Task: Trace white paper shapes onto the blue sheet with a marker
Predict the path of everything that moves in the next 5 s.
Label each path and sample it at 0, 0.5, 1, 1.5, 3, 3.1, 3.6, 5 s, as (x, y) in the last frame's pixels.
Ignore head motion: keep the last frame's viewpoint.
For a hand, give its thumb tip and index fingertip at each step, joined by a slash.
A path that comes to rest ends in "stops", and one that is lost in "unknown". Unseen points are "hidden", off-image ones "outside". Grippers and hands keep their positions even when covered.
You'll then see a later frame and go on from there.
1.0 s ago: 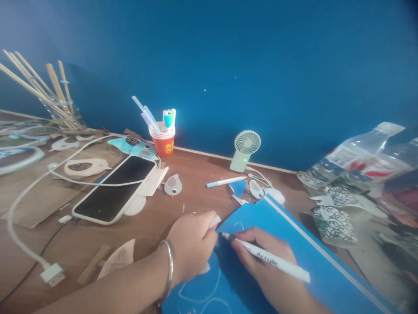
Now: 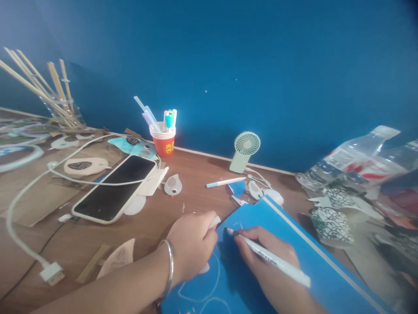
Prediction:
white acrylic marker: (268, 256) (272, 256) (272, 255) (275, 253) (286, 236) (286, 236) (287, 237) (293, 241)
right hand: (240, 237)/(239, 242) (242, 236)/(241, 242) (243, 235)/(242, 241) (245, 233)/(246, 239) (258, 223)/(261, 236) (258, 222)/(262, 237) (257, 222)/(261, 237) (262, 231)/(268, 244)

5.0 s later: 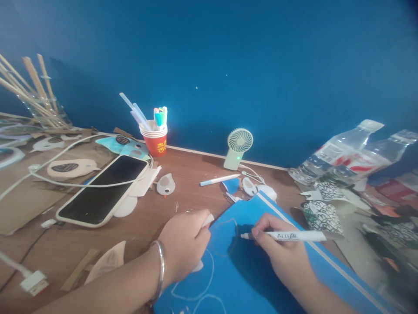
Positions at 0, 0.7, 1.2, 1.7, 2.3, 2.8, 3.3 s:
white acrylic marker: (284, 235) (283, 236) (291, 230) (341, 246) (381, 311) outside outside
blue sheet: (248, 272) (248, 272) (248, 272) (248, 272) (229, 247) (213, 255) (219, 261)
left hand: (205, 225)/(200, 235) (205, 225)/(201, 235) (204, 225)/(200, 235) (205, 229)/(204, 230) (201, 226)/(205, 216) (202, 210)/(196, 201) (203, 282)/(198, 285)
right hand: (255, 227)/(261, 240) (254, 226)/(261, 240) (263, 214)/(263, 222) (304, 217)/(285, 211) (358, 291)/(358, 291) outside outside

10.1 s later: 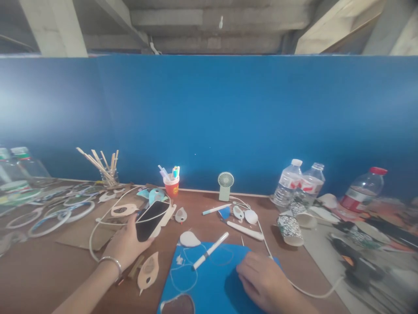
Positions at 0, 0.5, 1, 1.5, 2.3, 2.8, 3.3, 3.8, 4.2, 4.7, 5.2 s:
white acrylic marker: (211, 250) (211, 250) (212, 249) (208, 240) stops
white marker with light blue end: (216, 208) (208, 212) (230, 249) (230, 259) (230, 258) (228, 264) (228, 261) (224, 258) (226, 264) (228, 263) (228, 246)
left hand: (152, 233)/(137, 213) (140, 225)/(134, 218) (198, 266)/(195, 265) (198, 261)/(195, 263) stops
right hand: (245, 271)/(241, 277) (211, 211)/(212, 208) (224, 243)/(220, 246) (215, 263)/(222, 274) (217, 265)/(226, 278) (216, 264)/(224, 279) (216, 263)/(223, 279) (218, 267)/(218, 272) (217, 270)/(220, 282) (217, 268)/(223, 281) (219, 256)/(217, 262)

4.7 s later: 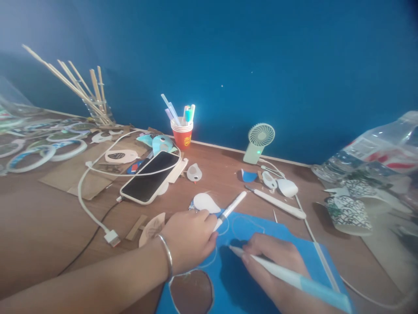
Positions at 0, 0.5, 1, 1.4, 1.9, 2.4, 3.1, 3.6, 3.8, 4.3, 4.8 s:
white marker with light blue end: (289, 277) (289, 247) (282, 243) (283, 246) (284, 252) (284, 253) (285, 254) (285, 256) (286, 251) (298, 266) (300, 274)
right hand: (244, 251)/(251, 268) (247, 237)/(243, 241) (237, 236)/(251, 252) (237, 239)/(253, 254) (236, 241)/(252, 257) (236, 244)/(252, 260) (235, 247)/(252, 263) (235, 248)/(250, 264) (239, 242)/(251, 259) (245, 246)/(248, 257) (245, 248)/(250, 264)

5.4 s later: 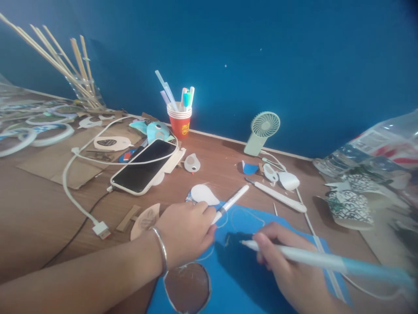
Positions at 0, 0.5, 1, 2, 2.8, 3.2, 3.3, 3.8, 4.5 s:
white marker with light blue end: (323, 261) (303, 273) (308, 278) (303, 270) (302, 284) (299, 282) (299, 282) (362, 262) (330, 221)
left hand: (212, 224)/(208, 225) (213, 224)/(208, 225) (213, 225)/(207, 224) (213, 225)/(207, 225) (213, 224)/(208, 225) (213, 224)/(208, 225) (213, 224)/(208, 225) (214, 224)/(207, 224) (216, 232)/(204, 223)
right hand: (254, 237)/(257, 256) (248, 242)/(252, 260) (249, 242)/(255, 261) (246, 243)/(260, 263) (245, 254)/(257, 275) (242, 252)/(249, 270) (243, 251)/(251, 271) (293, 221)/(298, 236) (290, 197)/(293, 214)

